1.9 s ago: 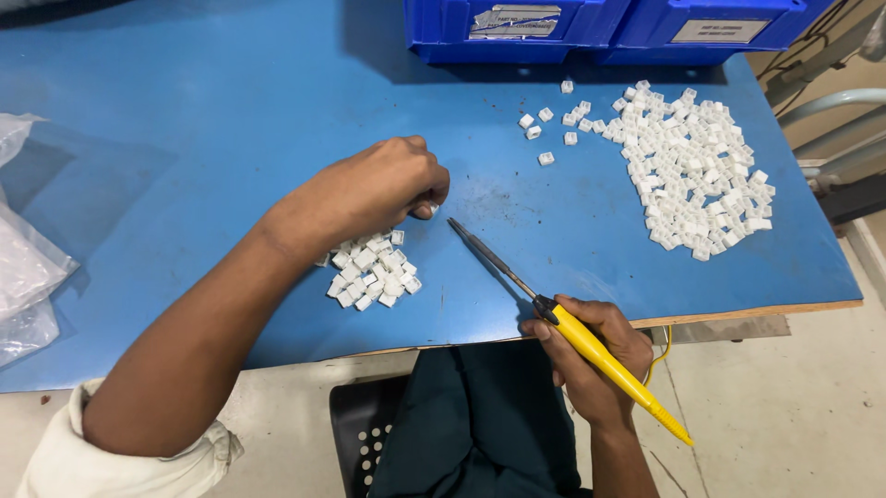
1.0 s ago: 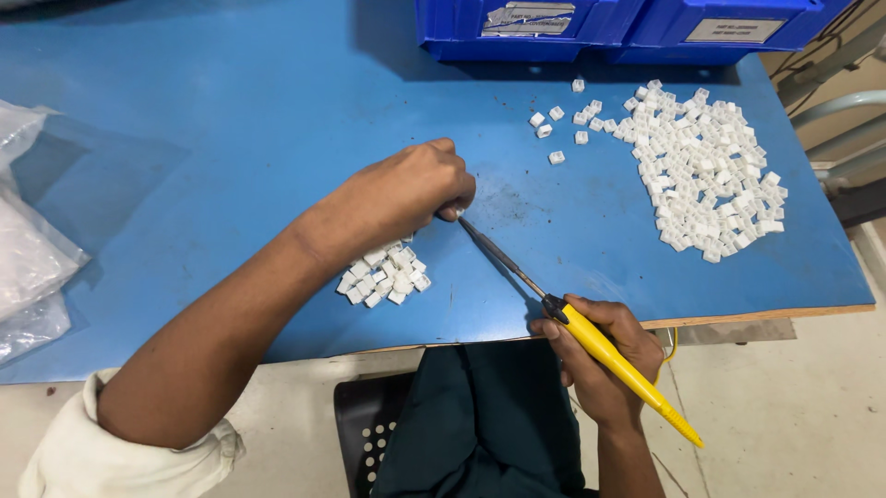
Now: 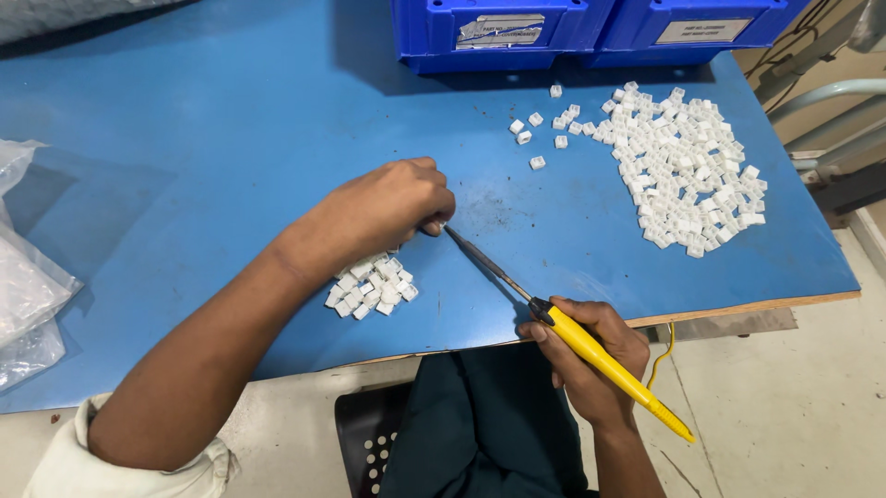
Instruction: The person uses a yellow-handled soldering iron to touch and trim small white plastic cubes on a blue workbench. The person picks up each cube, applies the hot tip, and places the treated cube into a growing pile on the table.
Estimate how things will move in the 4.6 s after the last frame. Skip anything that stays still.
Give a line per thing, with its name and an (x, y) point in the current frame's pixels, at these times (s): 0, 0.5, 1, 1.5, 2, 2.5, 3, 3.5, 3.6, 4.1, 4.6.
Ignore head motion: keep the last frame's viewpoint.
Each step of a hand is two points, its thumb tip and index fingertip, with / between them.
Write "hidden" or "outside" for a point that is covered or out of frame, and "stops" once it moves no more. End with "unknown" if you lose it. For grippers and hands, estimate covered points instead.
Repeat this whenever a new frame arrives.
small white plastic cube: (442, 224) (443, 222) (529, 156) stops
left hand: (423, 227)/(431, 225) (423, 219)/(432, 224) (418, 215)/(430, 166) (380, 247)/(359, 204) (433, 258)/(422, 219) (429, 242)/(422, 232) (430, 216)/(432, 213) (437, 234)/(432, 212) (443, 222)/(433, 214) (434, 223)/(434, 213) (431, 219)/(436, 223)

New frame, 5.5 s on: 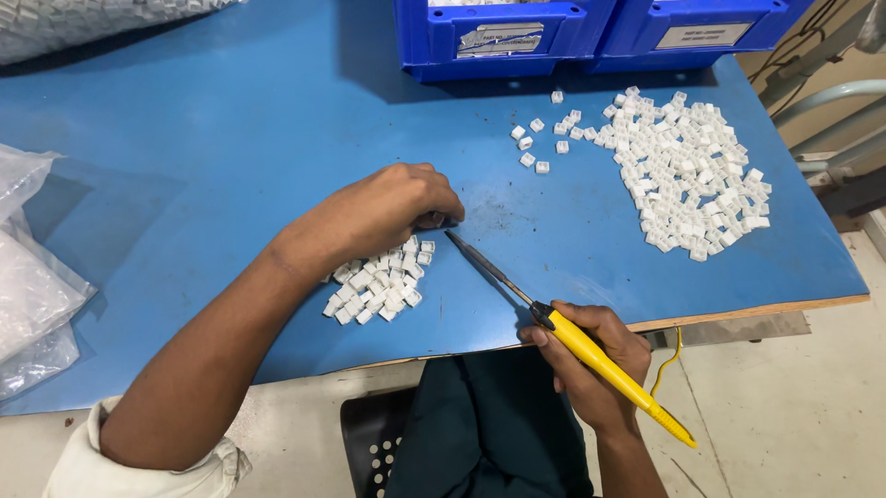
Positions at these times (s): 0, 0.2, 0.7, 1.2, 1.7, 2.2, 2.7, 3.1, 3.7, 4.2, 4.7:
small white plastic cube: (446, 223) (442, 218) (448, 226) (446, 219) (517, 151) stops
left hand: (422, 218)/(456, 217) (441, 235)/(438, 215) (439, 224)/(438, 227) (440, 212)/(434, 215) (440, 260)/(425, 237) (436, 260)/(423, 250) (436, 235)/(437, 221) (441, 230)/(435, 222) (436, 223)/(438, 221) (436, 221)/(463, 202) (433, 223)/(435, 216)

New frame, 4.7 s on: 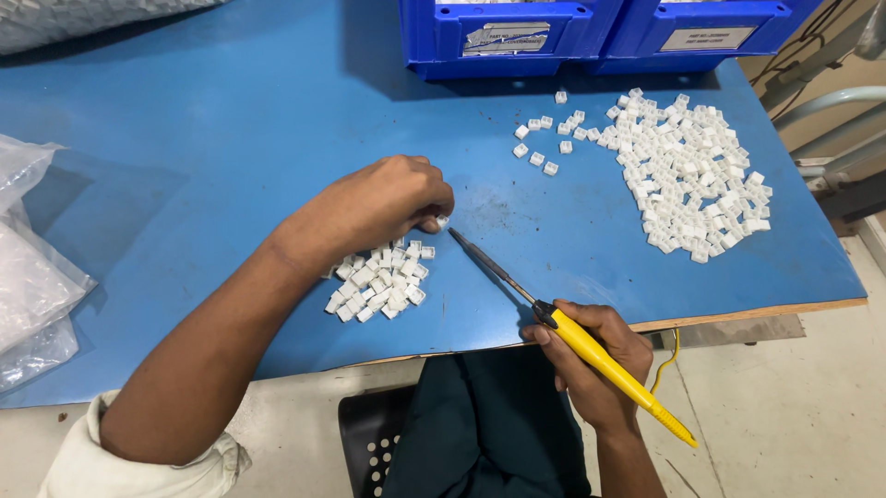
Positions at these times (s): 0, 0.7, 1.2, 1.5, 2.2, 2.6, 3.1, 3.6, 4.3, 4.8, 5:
small white plastic cube: (442, 221) (449, 224) (467, 186) (515, 139) stops
small white plastic cube: hidden hidden hidden (429, 247) (435, 211) (437, 211) (435, 208) (437, 217) (450, 220) (441, 217) (442, 218)
left hand: (435, 221)/(437, 214) (431, 220)/(438, 222) (446, 226)/(460, 192) (428, 261)/(419, 244) (424, 212)/(426, 212) (422, 209)/(429, 204) (424, 206)/(440, 203) (426, 213)/(426, 215) (431, 216)/(435, 219) (435, 213)/(467, 194) (429, 221)/(459, 215)

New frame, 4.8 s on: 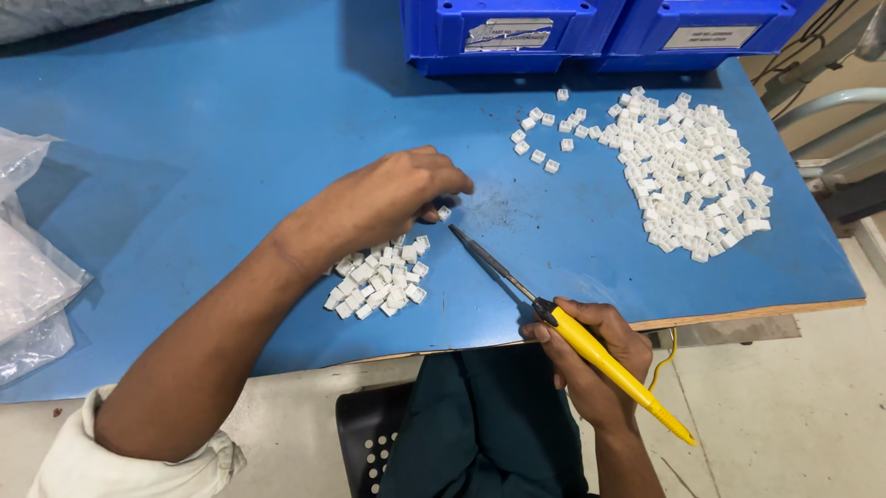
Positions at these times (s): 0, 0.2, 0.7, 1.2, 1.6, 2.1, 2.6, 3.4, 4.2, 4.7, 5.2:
small white plastic cube: (443, 213) (444, 214) (446, 217) (453, 218) (441, 208) (530, 156) stops
left hand: (437, 208)/(469, 190) (431, 217)/(461, 211) (437, 214)/(434, 216) (432, 215)/(444, 218) (435, 202)/(432, 202) (438, 258)/(424, 230) (444, 224)/(433, 209) (435, 218)/(439, 222) (438, 211)/(460, 198) (436, 227)/(443, 211) (429, 222)/(436, 221)

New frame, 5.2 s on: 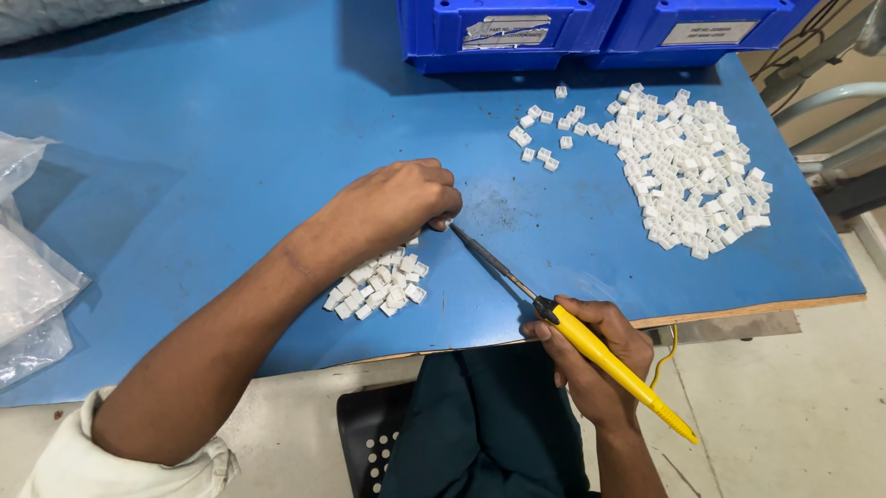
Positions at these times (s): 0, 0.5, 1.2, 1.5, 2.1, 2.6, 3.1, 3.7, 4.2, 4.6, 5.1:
small white plastic cube: (448, 220) (450, 217) (515, 134) stops
small white plastic cube: hidden hidden hidden (448, 218) (450, 224) (451, 218) (448, 214) (450, 222) (453, 218) (482, 173) (483, 171)
left hand: (428, 222)/(436, 221) (432, 212)/(439, 214) (422, 248)/(415, 236) (445, 225)/(432, 215) (432, 222)/(433, 225) (431, 215)/(440, 220) (423, 223)/(455, 213) (437, 219)/(442, 222) (435, 216)/(442, 218) (455, 227)/(463, 175) (436, 257)/(429, 252)

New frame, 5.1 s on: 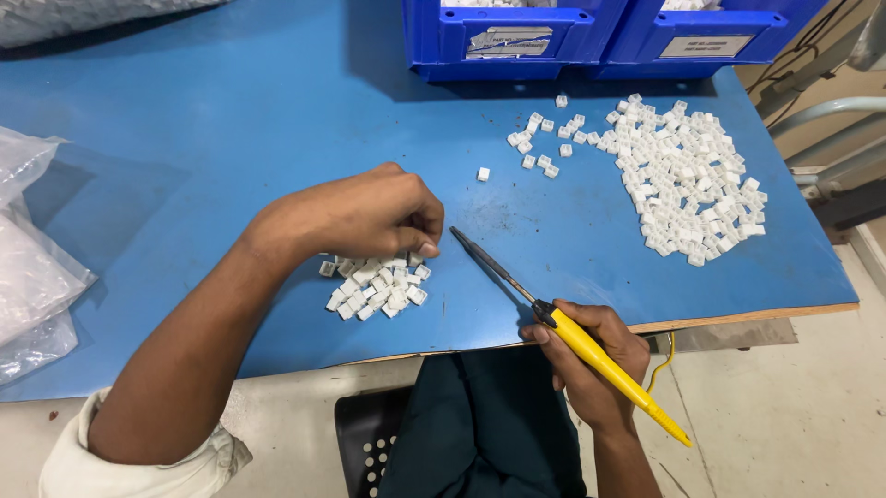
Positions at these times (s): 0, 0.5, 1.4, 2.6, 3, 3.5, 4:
small white plastic cube: hidden (429, 237) (444, 223) (445, 210) (443, 219) (453, 221) (469, 171)
left hand: (436, 255)/(430, 250) (429, 247)/(426, 240) (431, 217)/(440, 221) (445, 221)/(447, 207) (437, 215)/(439, 216) (432, 219)/(439, 221) (437, 241)/(448, 179)

